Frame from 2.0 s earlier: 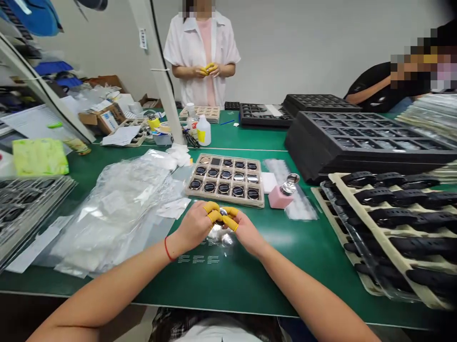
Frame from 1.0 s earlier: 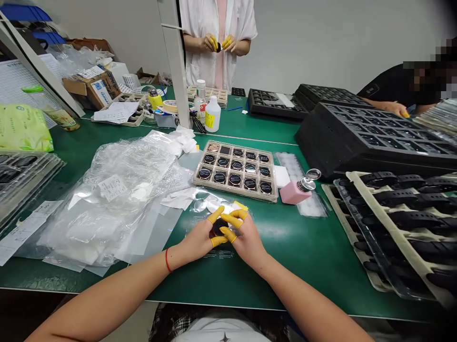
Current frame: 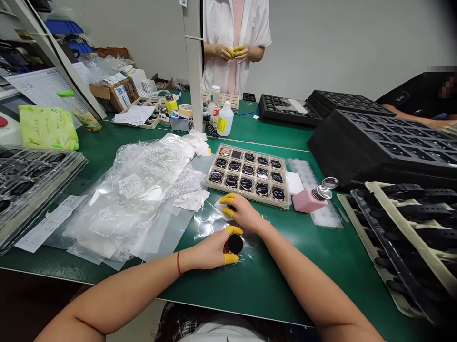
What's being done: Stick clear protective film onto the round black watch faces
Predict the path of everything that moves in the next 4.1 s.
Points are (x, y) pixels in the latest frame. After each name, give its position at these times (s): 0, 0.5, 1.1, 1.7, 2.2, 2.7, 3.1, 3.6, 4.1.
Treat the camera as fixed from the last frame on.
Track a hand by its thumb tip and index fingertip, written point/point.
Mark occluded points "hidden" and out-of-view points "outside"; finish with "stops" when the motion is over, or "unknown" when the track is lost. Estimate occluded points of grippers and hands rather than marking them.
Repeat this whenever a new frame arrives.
round black watch face: (235, 243) (233, 238) (246, 224) (241, 228) (242, 232) (242, 229) (230, 206) (192, 219) (225, 208)
small white wiping cloth: (222, 206) (328, 196) (321, 193) (245, 219) (241, 224) (241, 220) (270, 210) stops
clear protective film sheet: (218, 233) (218, 233) (218, 233) (218, 233) (218, 233) (218, 233) (218, 233) (223, 244) (275, 194)
left hand: (237, 259)/(243, 237) (239, 252)/(242, 231) (259, 239)/(251, 216) (250, 240)/(249, 218) (250, 241)/(252, 223) (250, 239)/(251, 220) (239, 217)/(231, 198) (202, 227)/(195, 211) (234, 219)/(225, 198)
right hand: (226, 209)/(219, 205) (322, 196)/(317, 194) (323, 194)/(319, 191) (247, 225)/(239, 223) (247, 224)/(242, 222) (248, 224)/(243, 223) (269, 207)/(267, 204) (236, 208)/(235, 205) (282, 206)/(285, 192)

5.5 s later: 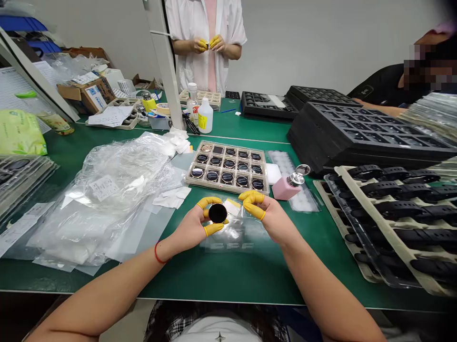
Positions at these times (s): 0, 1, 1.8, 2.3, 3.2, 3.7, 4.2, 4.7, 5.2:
round black watch face: (218, 213) (222, 221) (222, 221) (218, 217) (218, 216) (215, 183) (213, 144) (214, 146) (216, 149)
round black watch face: (206, 147) (206, 147) (206, 147) (206, 147) (206, 147) (206, 147) (206, 147) (206, 143) (218, 221)
clear protective film sheet: (230, 233) (229, 244) (230, 246) (221, 258) stops
left hand: (225, 225)/(221, 206) (229, 233)/(230, 213) (229, 234)/(229, 214) (226, 232)/(224, 209) (226, 230)/(226, 210) (217, 213)/(215, 194) (211, 204)/(212, 196) (207, 195)/(209, 191) (226, 234)/(228, 207)
right hand: (242, 207)/(245, 211) (231, 218)/(231, 219) (230, 218)/(230, 219) (233, 212)/(233, 209) (235, 204)/(231, 200) (217, 176)/(216, 171) (209, 144)/(212, 144) (204, 147)/(203, 146) (223, 219)/(216, 214)

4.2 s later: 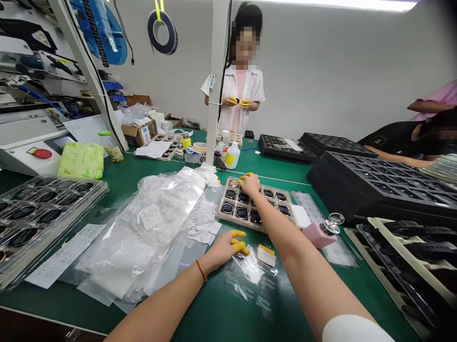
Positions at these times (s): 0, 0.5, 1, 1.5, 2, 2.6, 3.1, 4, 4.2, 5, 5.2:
round black watch face: (244, 182) (248, 185) (252, 189) stops
round black watch face: (233, 183) (239, 181) (258, 266) (255, 267) (256, 260) (252, 259) (248, 247) (260, 263) stops
small white wiping cloth: (294, 247) (294, 247) (294, 247) (294, 247) (268, 276) (258, 252) (271, 233) (270, 239) stops
clear protective film sheet: (250, 280) (250, 280) (250, 280) (250, 280) (250, 280) (250, 280) (250, 280) (276, 301) (277, 301) (286, 302) (290, 302)
left hand: (251, 245)/(247, 236) (250, 236)/(246, 230) (274, 285)/(271, 252) (270, 285)/(267, 262) (273, 280)/(271, 256) (266, 269)/(264, 250) (260, 257)/(255, 240) (275, 277)/(271, 255) stops
right hand: (241, 182)/(242, 181) (240, 186)/(239, 184) (268, 266)/(261, 259) (284, 263)/(281, 256) (267, 271)/(262, 272) (259, 253)/(253, 252) (276, 240)/(270, 234) (272, 258)/(271, 260) (271, 258)/(271, 260) (272, 260)/(270, 261) (275, 257)/(271, 256)

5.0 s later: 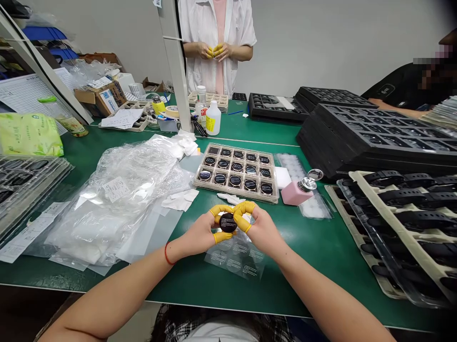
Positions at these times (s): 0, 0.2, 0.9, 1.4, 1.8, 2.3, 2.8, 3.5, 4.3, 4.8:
round black watch face: (228, 222) (228, 223) (224, 216) (223, 220) (227, 220) (223, 216) (222, 213) (224, 219) (223, 217) (219, 211)
clear protective film sheet: (236, 254) (237, 254) (224, 263) stops
small white and yellow scraper card: hidden hidden (242, 214) (228, 216) (233, 208) (224, 228) (241, 211) (226, 219) (225, 221) (245, 203)
left hand: (236, 234)/(236, 214) (236, 234)/(236, 214) (234, 230)/(230, 209) (234, 230)/(233, 211) (235, 233)/(236, 213) (231, 231)/(230, 211) (231, 226)/(229, 207) (232, 229)/(236, 213) (231, 231)/(230, 210) (226, 223)/(226, 207)
right hand: (237, 218)/(235, 219) (239, 215)/(236, 215) (247, 219)/(248, 214) (237, 217)/(231, 212) (240, 212)/(233, 207) (239, 226)/(224, 228) (246, 216)/(238, 213) (239, 227)/(228, 222) (239, 223)/(227, 222) (249, 207)/(246, 199)

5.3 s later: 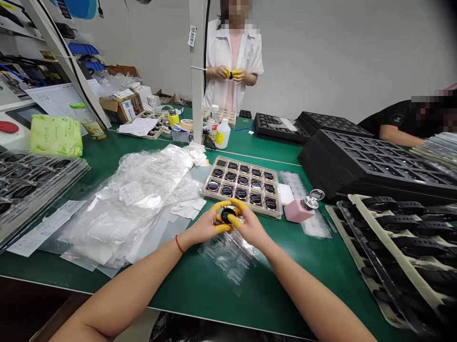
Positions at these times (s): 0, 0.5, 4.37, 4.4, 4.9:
round black watch face: (228, 216) (225, 161) hidden hidden hidden
clear protective film sheet: (230, 257) (230, 237) (36, 191) (48, 190) (201, 181)
left hand: (233, 225)/(232, 203) (218, 203)/(218, 198) (32, 192)/(45, 191) unknown
right hand: (233, 209)/(230, 197) (226, 157)/(225, 156) outside unknown

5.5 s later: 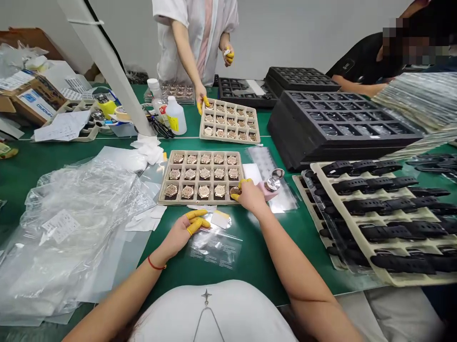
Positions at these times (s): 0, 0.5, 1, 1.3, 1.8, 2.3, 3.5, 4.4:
round black watch face: (235, 193) (198, 229) (197, 232) (198, 235) (192, 232) (192, 230) (196, 225) (181, 217)
small white wiping cloth: (204, 208) (204, 208) (204, 208) (198, 209) (189, 226) (192, 223) (205, 218) (206, 210)
clear protective film sheet: (215, 248) (190, 255) (190, 255) (190, 255) (190, 255) (190, 255) (190, 255) (195, 236)
left hand: (203, 220)/(206, 213) (208, 239)/(207, 213) (205, 245)/(206, 223) (204, 245)/(205, 226) (202, 237)/(202, 219) (202, 235)/(202, 218) (202, 232)/(198, 216) (188, 225)/(180, 209)
right hand: (235, 192)/(239, 191) (209, 230)/(200, 228) (231, 219)/(228, 217) (209, 216)/(204, 213) (193, 230)/(188, 232) (193, 228)/(187, 230) (202, 217)/(199, 217) (218, 217)/(216, 204)

